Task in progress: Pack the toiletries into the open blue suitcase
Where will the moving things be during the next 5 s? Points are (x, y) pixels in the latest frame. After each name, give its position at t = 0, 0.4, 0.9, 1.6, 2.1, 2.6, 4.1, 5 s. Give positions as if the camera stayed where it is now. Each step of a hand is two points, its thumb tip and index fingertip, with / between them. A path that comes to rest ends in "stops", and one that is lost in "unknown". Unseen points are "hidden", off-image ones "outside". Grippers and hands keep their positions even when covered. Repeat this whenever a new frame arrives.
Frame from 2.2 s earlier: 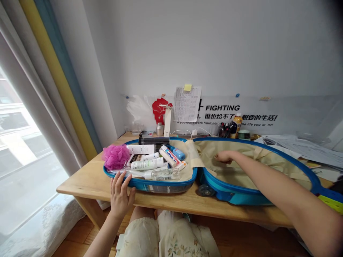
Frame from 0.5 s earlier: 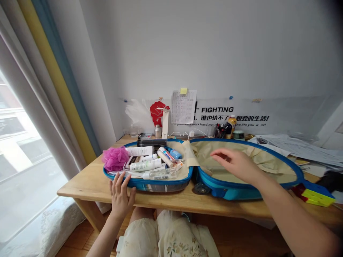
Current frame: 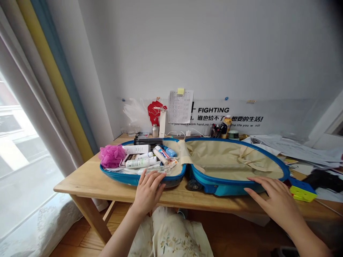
open blue suitcase: (202, 166) (200, 165) (183, 164) (157, 166) (161, 165) stops
black cylindrical bottle: (149, 141) (149, 141) (149, 141) (149, 141) (149, 141) (122, 141) (186, 177) (181, 176)
long white box with black text: (136, 149) (136, 149) (136, 149) (136, 149) (136, 149) (136, 149) (136, 149) (93, 148)
left hand: (161, 182)/(165, 174) (163, 178)/(164, 176) (143, 179)/(144, 176) (106, 180)/(107, 177) (112, 154)/(113, 157) (117, 144)/(120, 137) (185, 184)/(189, 176) (110, 144)/(113, 136)
right hand: (246, 188)/(248, 180) (240, 185)/(247, 184) (219, 184)/(225, 184) (185, 183)/(185, 179) (220, 177)/(215, 166) (220, 177)/(214, 169) stops

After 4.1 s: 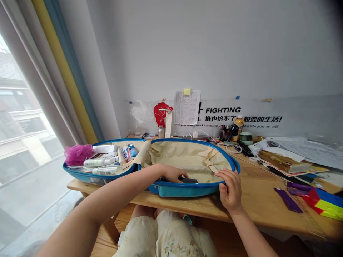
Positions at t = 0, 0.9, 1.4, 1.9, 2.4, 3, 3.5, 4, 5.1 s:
long white box with black text: (104, 148) (98, 148) (110, 147) (122, 127) (190, 156) (184, 169) (184, 172) (176, 171) (176, 171)
left hand: (183, 188)/(189, 179) (114, 145)/(118, 137) (108, 153)/(116, 145) (119, 132)/(121, 122) (186, 163)/(198, 148) (182, 173)/(191, 164) (184, 175)/(189, 168) (150, 143)/(154, 140) (89, 163)/(92, 159)

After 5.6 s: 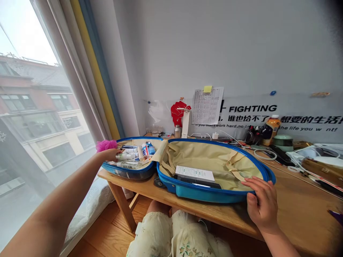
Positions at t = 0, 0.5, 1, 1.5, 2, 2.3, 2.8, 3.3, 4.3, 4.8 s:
white box with blue end and curved line: hidden hidden hidden hidden hidden hidden (145, 136) (227, 163) (232, 184) (225, 180)

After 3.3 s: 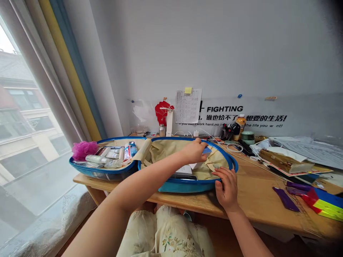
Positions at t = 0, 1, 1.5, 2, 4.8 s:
white box with blue end and curved line: (202, 156) (207, 175) (200, 172) stops
white toothpaste tube with red and blue print: (128, 152) (128, 152) (128, 152) (127, 154) (192, 159)
left hand: (204, 156)/(206, 145) (211, 181)/(211, 171) (200, 166)/(204, 162) (136, 144)/(133, 141) (187, 154)/(183, 153)

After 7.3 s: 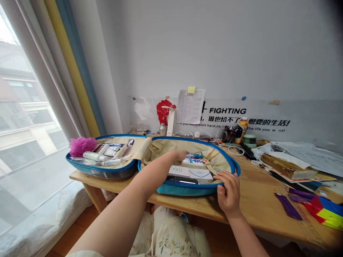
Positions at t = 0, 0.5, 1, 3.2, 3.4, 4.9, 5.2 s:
slim beige tube: (122, 151) (122, 151) (121, 151) (165, 161) stops
clear spray bottle: (113, 163) (113, 163) hidden (111, 163) (115, 158) hidden (168, 158)

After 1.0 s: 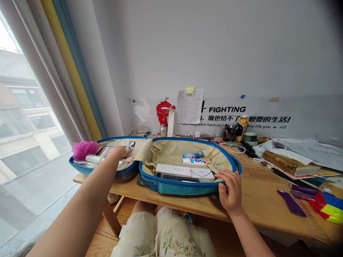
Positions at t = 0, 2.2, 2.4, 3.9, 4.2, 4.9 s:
slim beige tube: (123, 153) (166, 161) stops
clear spray bottle: hidden (114, 165) (117, 160) hidden (169, 158) (169, 158)
left hand: (130, 155)/(125, 151) (115, 167)/(120, 163) (113, 165)/(121, 160) unknown

